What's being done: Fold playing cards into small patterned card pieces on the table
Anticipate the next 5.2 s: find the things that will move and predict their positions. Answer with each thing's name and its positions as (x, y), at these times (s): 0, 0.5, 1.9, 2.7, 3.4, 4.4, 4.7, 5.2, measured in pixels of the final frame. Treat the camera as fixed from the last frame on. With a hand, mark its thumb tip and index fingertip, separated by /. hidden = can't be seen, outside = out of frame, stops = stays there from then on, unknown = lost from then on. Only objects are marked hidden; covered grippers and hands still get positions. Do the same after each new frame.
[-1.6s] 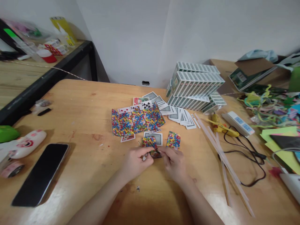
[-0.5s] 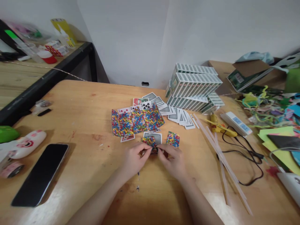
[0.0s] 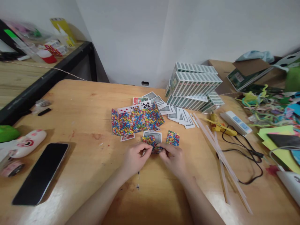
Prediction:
queen of spades card with multicolored back: (154, 150) (153, 149) (154, 148) (154, 150) (154, 151) (153, 158) stops
right hand: (163, 150)/(157, 148) (161, 148)/(158, 150) (163, 147)/(160, 149) (161, 148)/(159, 150) (161, 148)/(159, 151) (157, 155)/(158, 161) (158, 157)/(155, 160) (158, 156)/(152, 159)

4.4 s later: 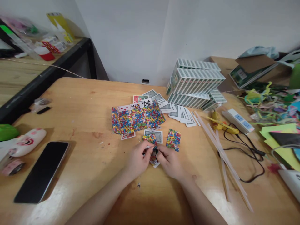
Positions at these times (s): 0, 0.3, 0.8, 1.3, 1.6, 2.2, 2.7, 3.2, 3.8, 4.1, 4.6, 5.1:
queen of spades card with multicolored back: (154, 156) (154, 157) (153, 156) (152, 153) (152, 155) (152, 155) (150, 152) (150, 152) (149, 149) (153, 140) (155, 149) (152, 149)
left hand: (152, 148)/(154, 150) (151, 149)/(154, 151) (149, 147)/(152, 149) (150, 147)/(152, 148) (148, 147)/(151, 147) (150, 148)/(152, 148) (145, 144)/(147, 144) (145, 142)/(147, 143) (146, 140)/(147, 137) (148, 141)/(148, 145) (150, 146)/(152, 146) (151, 147)/(153, 147)
right hand: (158, 154)/(159, 159) (159, 155)/(156, 159) (159, 155)/(153, 158) (155, 151)/(153, 156) (158, 154)/(152, 156) (158, 156)/(153, 156) (158, 152)/(154, 151) (157, 148)/(155, 150) (157, 146)/(156, 148) (159, 144)/(160, 145) (162, 143)/(160, 143) (159, 145)/(156, 146)

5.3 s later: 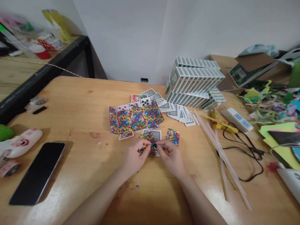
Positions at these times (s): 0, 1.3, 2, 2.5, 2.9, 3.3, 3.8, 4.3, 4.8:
queen of spades card with multicolored back: (151, 149) (151, 151) (152, 147) (152, 146) (149, 142) (153, 139) stops
left hand: (149, 146)/(151, 146) (147, 151)/(153, 146) (145, 150)/(151, 145) (143, 139)/(145, 137) (142, 138)/(141, 132) (147, 143)/(144, 133) (150, 146)/(146, 132) stops
right hand: (157, 146)/(155, 146) (161, 148)/(157, 149) (161, 146)/(159, 146) (158, 144)/(156, 146) (156, 146)/(156, 131) (161, 142)/(161, 129) (163, 142)/(162, 129) (164, 142)/(163, 134) (164, 143)/(163, 135)

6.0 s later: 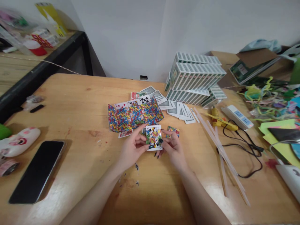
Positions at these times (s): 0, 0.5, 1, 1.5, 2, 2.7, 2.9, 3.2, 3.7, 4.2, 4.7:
queen of spades card with multicolored back: (154, 138) (154, 138) (154, 139) (153, 139) (153, 145) (153, 147) (153, 147) (151, 148) (152, 152) (152, 152) (153, 155)
left hand: (150, 146)/(145, 125) (149, 146)/(146, 127) (148, 146)/(146, 127) (148, 145)/(147, 128) (147, 141)/(146, 134) (148, 141)/(148, 135) (149, 140)/(148, 133) (147, 141)/(149, 140) (146, 143)/(148, 143) stops
right hand: (162, 141)/(163, 134) (161, 141)/(162, 133) (161, 141)/(161, 133) (161, 141)/(160, 132) (159, 142)/(160, 137) (160, 141)/(161, 139) (159, 141)/(161, 140) (158, 142)/(160, 141) (159, 144)/(158, 141) (158, 145)/(158, 142) (159, 144)/(156, 143)

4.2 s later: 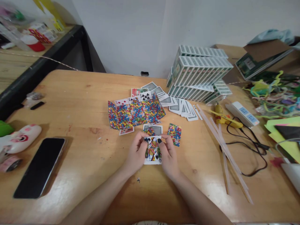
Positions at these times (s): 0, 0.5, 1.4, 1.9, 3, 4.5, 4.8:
left hand: (146, 142)/(149, 141) (147, 142)/(149, 142) (147, 144)/(150, 145) (144, 144)/(148, 145) (148, 137)/(153, 135) (150, 141)/(155, 139) (151, 140)/(155, 140)
right hand: (160, 142)/(159, 139) (161, 142)/(157, 141) (161, 144)/(159, 145) (160, 141)/(155, 142) (157, 140)/(153, 147) (153, 142)/(149, 149) (152, 146)/(147, 146)

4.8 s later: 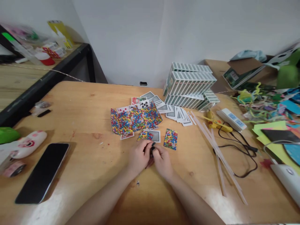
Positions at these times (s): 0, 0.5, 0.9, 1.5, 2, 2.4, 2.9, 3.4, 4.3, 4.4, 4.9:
queen of spades card with multicolored back: (151, 154) (150, 150) (148, 144) (155, 145) (156, 146) (157, 145) (156, 144) (153, 138) (149, 146) stops
left hand: (150, 144)/(153, 144) (148, 141)/(150, 143) (143, 140)/(147, 138) (150, 149)/(156, 145) (148, 154)/(155, 145) (147, 155)/(156, 145) (147, 149)/(155, 144) (149, 143)/(149, 139) (145, 140)/(147, 137) (144, 140)/(146, 136) (144, 140)/(148, 141)
right hand: (151, 149)/(147, 149) (150, 152)/(147, 152) (155, 145)/(150, 144) (160, 146)/(156, 146) (161, 147)/(157, 147) (164, 148)/(157, 145) (161, 145)/(157, 145) (166, 137)/(164, 139) (156, 144)/(154, 145) (153, 146)/(152, 146) (154, 144)/(153, 140)

